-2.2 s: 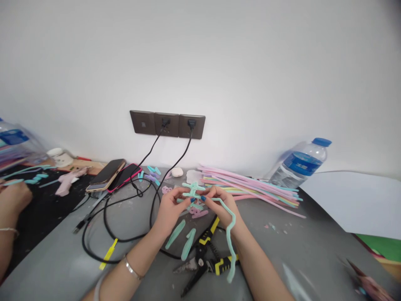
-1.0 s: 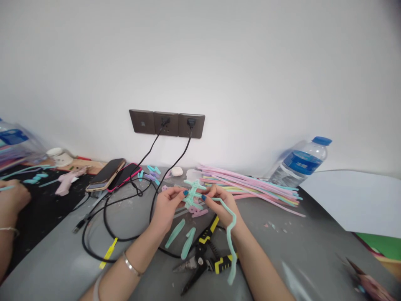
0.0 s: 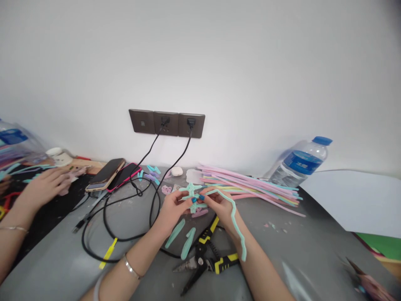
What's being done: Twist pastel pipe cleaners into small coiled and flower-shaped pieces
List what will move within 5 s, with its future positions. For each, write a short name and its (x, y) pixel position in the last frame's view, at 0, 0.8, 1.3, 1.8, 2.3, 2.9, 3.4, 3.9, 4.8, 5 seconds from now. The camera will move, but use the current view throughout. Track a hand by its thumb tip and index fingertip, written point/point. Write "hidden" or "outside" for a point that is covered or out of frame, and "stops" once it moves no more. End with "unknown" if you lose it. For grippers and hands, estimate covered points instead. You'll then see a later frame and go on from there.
mint green twisted pipe cleaner piece: (194, 195) (194, 199) (199, 211) (200, 215) (197, 207) (199, 218) (200, 211) (202, 213) (199, 205) (197, 204)
left hand: (195, 198)/(193, 194) (197, 202)/(193, 203) (202, 216)/(201, 215) (204, 224)/(201, 220) (199, 210)/(195, 206) (205, 226)/(198, 223) (203, 214)/(194, 204) (198, 209)/(186, 198) (193, 203)/(198, 197) (193, 202)/(195, 200)
right hand: (201, 195)/(201, 195) (202, 200)/(202, 199) (204, 217)/(205, 215) (204, 225)/(207, 217) (206, 208)/(207, 205) (205, 217)/(207, 215) (202, 207)/(205, 209) (200, 208)/(202, 209) (199, 197)/(199, 198) (199, 197)/(201, 200)

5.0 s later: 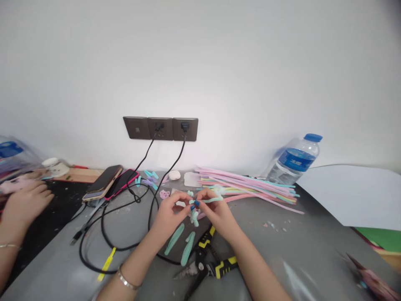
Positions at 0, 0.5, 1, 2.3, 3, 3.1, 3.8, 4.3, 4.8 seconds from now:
mint green twisted pipe cleaner piece: (194, 208) (194, 209) (191, 205) (192, 200) (193, 200) (191, 201) (191, 201) (191, 201) (195, 209)
left hand: (191, 206)/(192, 204) (191, 208)/(192, 210) (190, 203)/(189, 206) (190, 201)/(190, 199) (188, 199)/(190, 200) (188, 199)/(189, 199) (191, 202)/(192, 200) (191, 202)/(190, 199) (197, 212)/(199, 210)

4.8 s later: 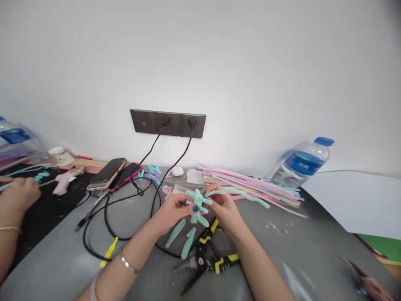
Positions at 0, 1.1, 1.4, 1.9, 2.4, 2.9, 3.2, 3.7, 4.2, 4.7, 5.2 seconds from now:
mint green twisted pipe cleaner piece: (198, 205) (191, 201) (189, 193) (195, 201) (198, 208) (195, 199) (192, 196) (191, 192) (188, 190) (195, 194) (194, 200)
left hand: (200, 208)/(202, 206) (194, 203)/(192, 209) (188, 191)/(190, 191) (194, 200)/(196, 199) (198, 210)/(195, 212) (194, 202)/(190, 203) (191, 198)/(187, 200) (193, 193)/(195, 192) (193, 194)/(190, 191) (195, 202)/(195, 197) (191, 207)/(193, 205)
right hand: (203, 197)/(206, 197) (199, 205)/(195, 205) (203, 197)/(200, 200) (201, 198)/(201, 203) (203, 198)/(206, 198) (207, 193)/(210, 195) (206, 191)/(206, 194) (199, 201)/(193, 201) (197, 205)/(190, 207) (197, 198)/(199, 201) (197, 203)/(197, 204)

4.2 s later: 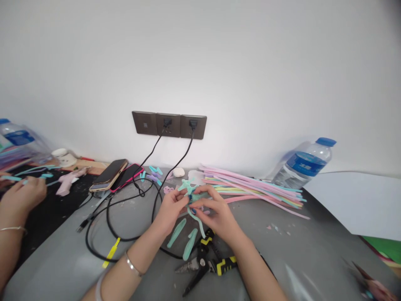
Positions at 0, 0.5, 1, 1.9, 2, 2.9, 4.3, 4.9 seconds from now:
mint green twisted pipe cleaner piece: (190, 191) (196, 195) (196, 201) (197, 200) (198, 197) (198, 199) (193, 192) (192, 191)
left hand: (194, 195)/(192, 192) (196, 203)/(196, 198) (192, 208)/(195, 205) (194, 203)/(198, 198) (195, 202)/(198, 195) (197, 199)/(197, 195) (192, 193)/(187, 192) (187, 193)/(187, 191)
right hand: (198, 206)/(191, 208) (198, 199)/(200, 202) (199, 204)/(198, 205) (199, 200)/(197, 197) (199, 198)/(196, 198) (198, 203)/(197, 206) (207, 195)/(206, 197) (201, 203)/(198, 206)

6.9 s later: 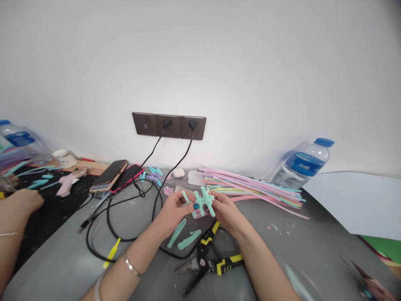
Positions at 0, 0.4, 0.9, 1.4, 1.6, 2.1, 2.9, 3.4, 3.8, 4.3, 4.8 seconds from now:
mint green twisted pipe cleaner piece: (202, 201) (190, 191) (189, 193) (201, 225) (203, 230) (191, 192) (190, 193) (189, 192) (191, 199) (190, 204) (192, 201)
left hand: (198, 205)/(192, 202) (188, 194)/(181, 194) (185, 196)/(184, 196) (194, 226)/(196, 220) (197, 232)/(198, 221) (191, 195)/(186, 195) (187, 195)/(188, 195) (189, 195)/(185, 188) (193, 202)/(193, 203) (195, 210)/(193, 208) (195, 207)/(193, 197)
right hand: (203, 197)/(206, 202) (200, 201)/(204, 207) (197, 205)/(191, 207) (198, 208)/(202, 209) (199, 209)/(201, 210) (192, 202)/(194, 210) (195, 205)/(192, 212) (195, 207)/(193, 213) (201, 198)/(197, 202) (199, 199)/(197, 200) (201, 198)/(196, 199)

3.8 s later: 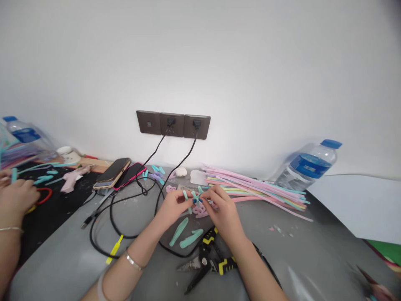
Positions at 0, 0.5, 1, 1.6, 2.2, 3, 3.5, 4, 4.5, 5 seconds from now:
mint green twisted pipe cleaner piece: (194, 198) (193, 203) (195, 200) (197, 194) (199, 196) (201, 201) (201, 207) (198, 198) (197, 201) (199, 195)
left hand: (196, 201)/(196, 202) (197, 209)/(196, 207) (198, 206)/(196, 196) (197, 202)/(195, 187) (197, 202)/(197, 197) (202, 203)/(198, 197) (204, 207)/(204, 205) (199, 197)/(198, 195) (195, 197)/(193, 194) (194, 192)/(194, 190)
right hand: (204, 198)/(200, 201) (202, 198)/(200, 199) (205, 197)/(199, 198) (204, 198)/(201, 194) (206, 199)/(201, 197) (208, 193)/(205, 191) (204, 196)/(203, 197) (200, 199)/(199, 196) stops

